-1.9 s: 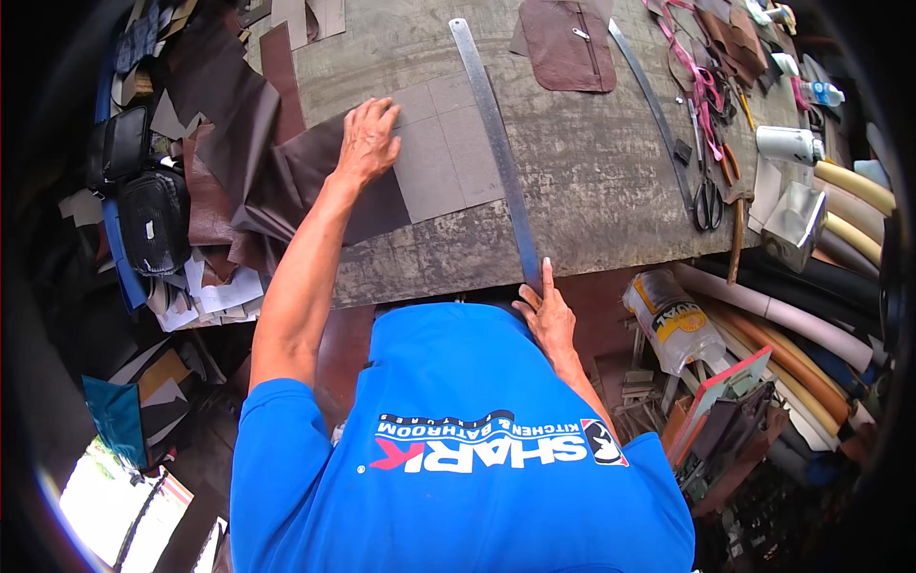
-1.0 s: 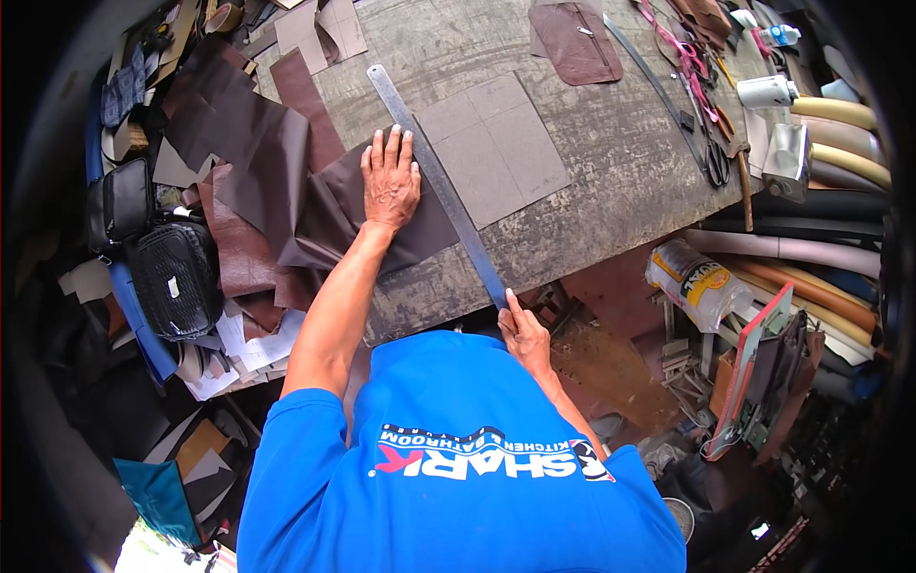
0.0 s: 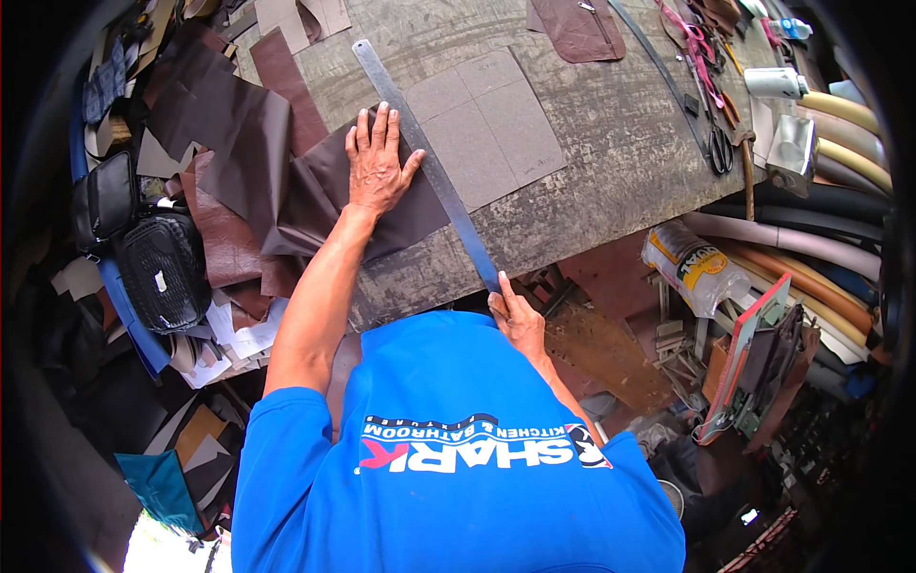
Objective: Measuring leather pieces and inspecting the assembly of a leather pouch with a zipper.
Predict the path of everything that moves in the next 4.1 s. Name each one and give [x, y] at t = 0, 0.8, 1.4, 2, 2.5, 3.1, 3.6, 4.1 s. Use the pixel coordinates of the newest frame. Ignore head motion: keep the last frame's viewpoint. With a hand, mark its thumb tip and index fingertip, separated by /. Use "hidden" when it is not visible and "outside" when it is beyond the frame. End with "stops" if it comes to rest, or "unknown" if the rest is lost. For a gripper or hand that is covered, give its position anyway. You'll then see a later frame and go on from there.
long steel ruler: [429, 162] [438, 174] [436, 169] [442, 176] [431, 172] stops
leather knife with brown and teal handle: hidden [427, 93] [413, 93] [455, 202] [534, 266] [536, 197] [542, 199] [546, 202]
grey cardboard template with matching dark lining: [484, 129] [484, 129] [484, 129] [484, 129] [494, 130] [490, 132] [429, 10] [189, 88]
left hand: [423, 152]/[395, 112] [451, 193]/[404, 113] [453, 200]/[406, 116] [448, 197]/[404, 114] [467, 103]/[443, 66] [456, 101]/[453, 85] [369, 18]/outside [187, 117]/[139, 139]
right hand: [493, 305]/[506, 272] [429, 87]/[422, 87] [419, 94]/[418, 89] [475, 210]/[471, 197] [539, 257]/[543, 239] [545, 201]/[553, 174] [553, 197]/[562, 174] [556, 200]/[568, 178]

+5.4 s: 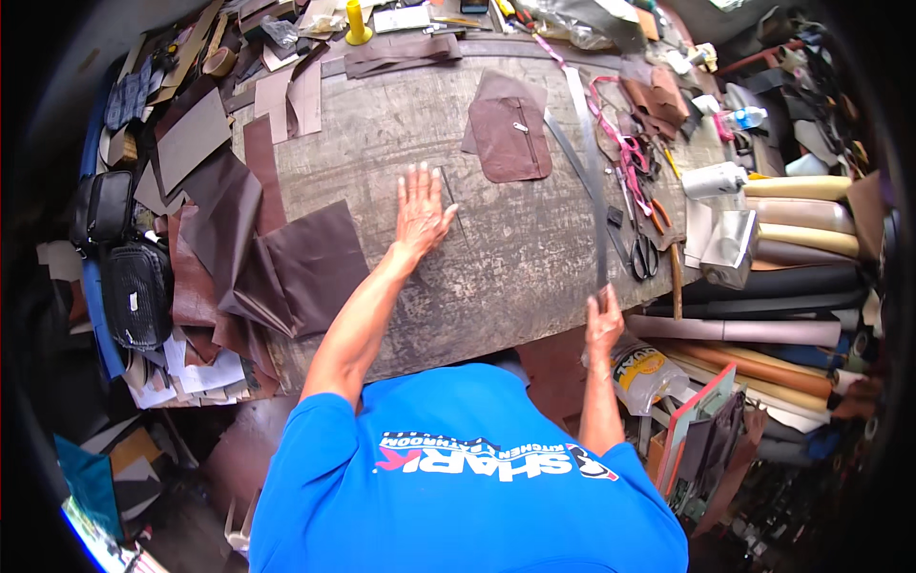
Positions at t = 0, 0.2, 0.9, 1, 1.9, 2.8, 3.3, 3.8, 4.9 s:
long steel ruler: [597, 179] [609, 161] [610, 175] stops
large dark brown lining sheet: [250, 251] [250, 251] [250, 251] [250, 251] [267, 256] [269, 249] [278, 248] [282, 250] [439, 293]
left hand: [454, 201]/[437, 167] [479, 237]/[465, 203] [413, 368]/[401, 350] [405, 367]/[394, 349] [379, 297]/[368, 281] [366, 297]/[363, 280] [372, 285]/[379, 272] [350, 294]/[352, 279] [452, 307]/[435, 268]
right hand: [593, 298]/[611, 284] [618, 266]/[631, 254] [508, 277]/[513, 245] [482, 294]/[482, 261] [406, 276]/[414, 264] [407, 274]/[403, 269] [399, 255]/[396, 254] [375, 275]/[384, 266] [623, 281]/[626, 290]

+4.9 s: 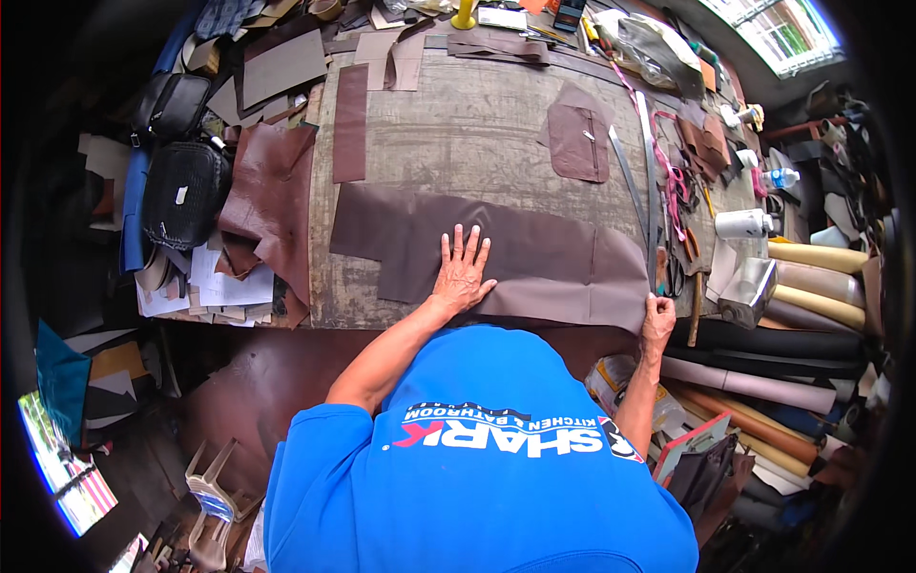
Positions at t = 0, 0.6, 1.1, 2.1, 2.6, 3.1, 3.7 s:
large dark brown lining sheet: [494, 258] [455, 244] [430, 245] [431, 236] [418, 244] [429, 229] [457, 218]
left hand: [495, 282]/[489, 241] [455, 253]/[443, 248] [366, 222]/[345, 204] [401, 244]/[387, 231] [388, 260]/[372, 244] [406, 230]/[389, 219] [428, 232]/[420, 226]
right hand: [652, 292]/[652, 302] [475, 290]/[472, 269] [493, 263]/[518, 238] [464, 248]/[477, 229] [456, 254]/[472, 233] [442, 240]/[437, 222] [491, 228]/[494, 214]

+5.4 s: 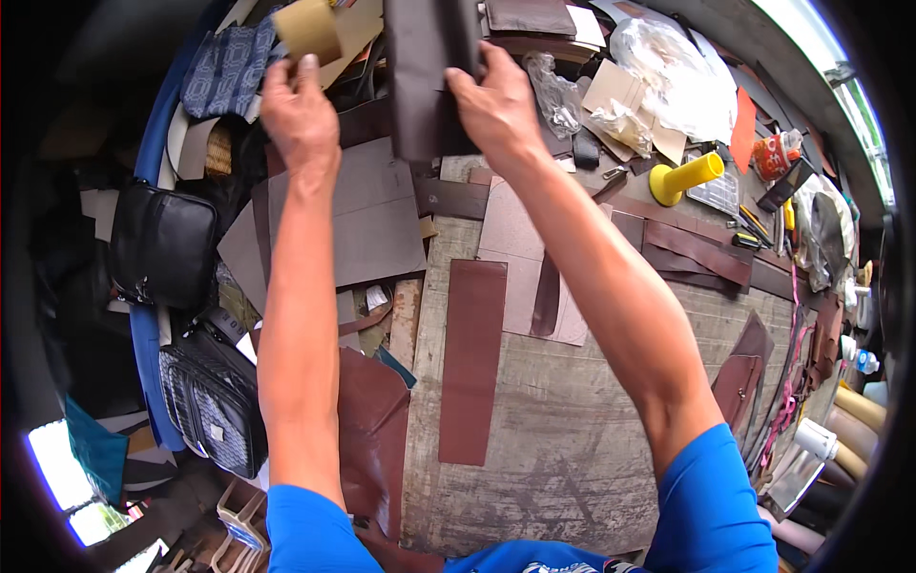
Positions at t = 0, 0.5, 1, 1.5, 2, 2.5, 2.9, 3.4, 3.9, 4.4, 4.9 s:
large dark brown lining sheet: [429, 74] [453, 98] stops
roll of brown tape: [306, 32] [408, 82] stops
brown leather pouch panel with zipper: [736, 390] [736, 390] [736, 390] [736, 390] [736, 390] [736, 390] [736, 390] [736, 390] [723, 454] [712, 481] [713, 477]
small dark lining rectangle: [753, 341] [753, 341] [753, 341] [753, 341] [753, 341] [753, 341] [753, 341] [753, 341] [753, 341] [733, 378] [678, 501]
left hand: [313, 53]/[313, 55] [406, 99]/[407, 93] [541, 421]/[558, 393] [561, 480]/[571, 457] [549, 469]/[556, 445] [555, 459]/[558, 436] [559, 463]/[555, 446] [534, 532]/[538, 518] [672, 382]/[674, 358] [703, 342]/[707, 324] [636, 501]/[645, 497]
right hand: [455, 70]/[482, 47] [640, 402]/[645, 379] [613, 438]/[637, 415] [607, 429]/[636, 402] [620, 497]/[635, 474] [654, 497]/[676, 484] [662, 491]/[680, 482] [700, 411]/[728, 398] [701, 456]/[702, 447] [691, 487]/[689, 482] [696, 480]/[694, 472]

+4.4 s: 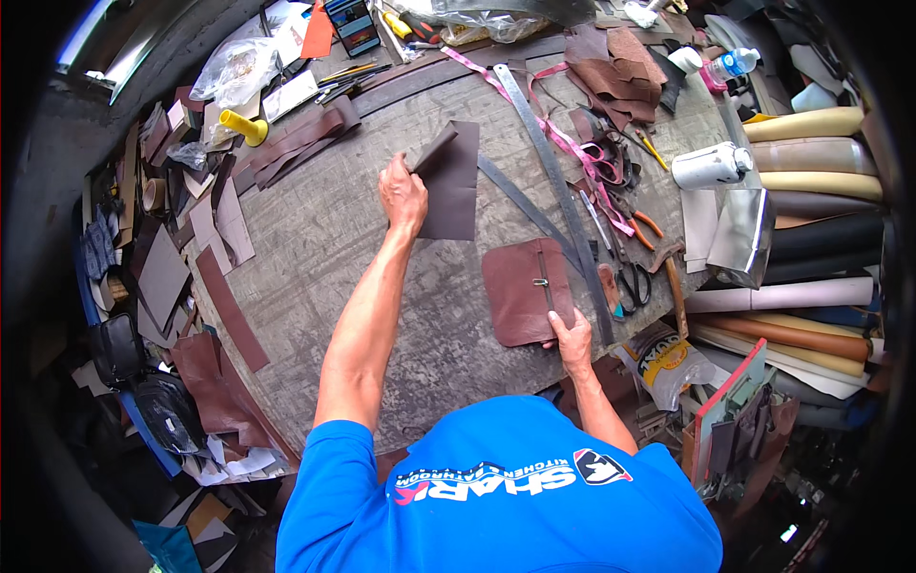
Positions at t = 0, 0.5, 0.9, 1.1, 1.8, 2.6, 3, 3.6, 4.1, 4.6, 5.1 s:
brown leather pouch panel with zipper: [527, 291] [528, 284] [528, 300] [504, 314] [468, 358] [459, 347] [476, 357] [455, 360] [429, 342] stops
small dark lining rectangle: [447, 180] [451, 327] [446, 350] [447, 350] [421, 332] [412, 346] [425, 326] [447, 385] stops
left hand: [416, 176]/[410, 160] [449, 350]/[456, 342] [452, 381]/[458, 371] [462, 390]/[470, 376] [401, 332]/[389, 319] [411, 339]/[395, 329] [401, 330]/[397, 321] [433, 362]/[424, 368] [406, 351]/[401, 350] [404, 348]/[398, 355] [402, 350]/[396, 359]
right hand: [554, 312]/[556, 308] [553, 302]/[556, 295] [558, 298]/[560, 284] [553, 310]/[551, 290] [511, 346]/[506, 330] [502, 338]/[499, 318] [517, 353]/[514, 335] [497, 356]/[490, 341] [469, 345]/[472, 339] [467, 343]/[479, 342] [468, 345]/[479, 345]

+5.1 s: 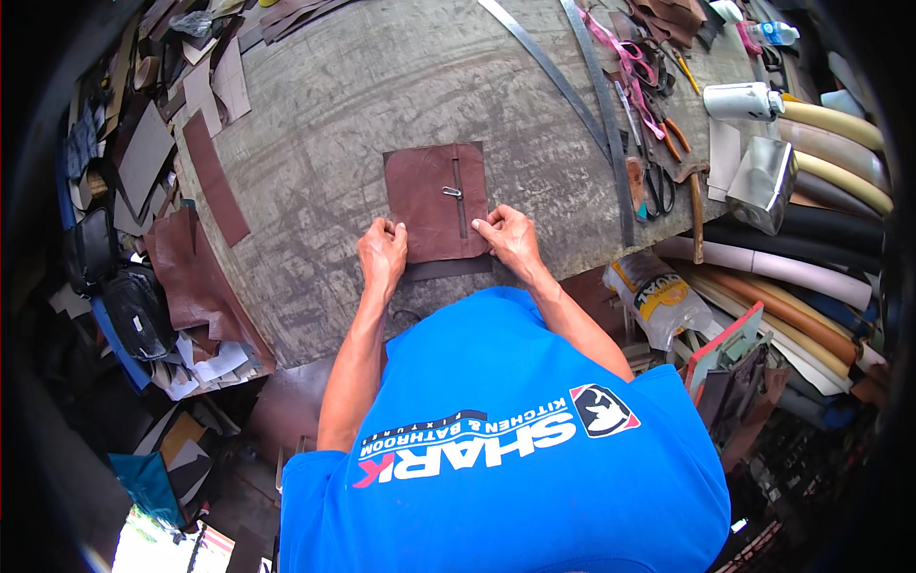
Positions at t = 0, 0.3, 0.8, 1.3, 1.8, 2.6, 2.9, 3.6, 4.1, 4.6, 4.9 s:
long steel ruler: [605, 107] [605, 107] [605, 107] [605, 107] [605, 107] [605, 107] [605, 107] [629, 108] [601, 125] [451, 292] [448, 297]
left hand: [402, 223]/[395, 233] [403, 223]/[396, 234] [404, 222]/[396, 235] [402, 220]/[395, 233] [406, 224]/[392, 222] [479, 206]/[467, 163] [483, 201]/[470, 157] [462, 205]/[444, 166] [396, 271]/[369, 269] [405, 267]/[368, 272] [409, 265]/[374, 267]
right hand: [479, 223]/[489, 227] [478, 223]/[490, 228] [479, 223]/[491, 228] [477, 220]/[489, 226] [476, 220]/[490, 225] [482, 232]/[497, 234] [587, 245]/[591, 250] [605, 188]/[624, 177] [615, 205]/[625, 193] [567, 253]/[557, 232] [568, 258]/[557, 238]

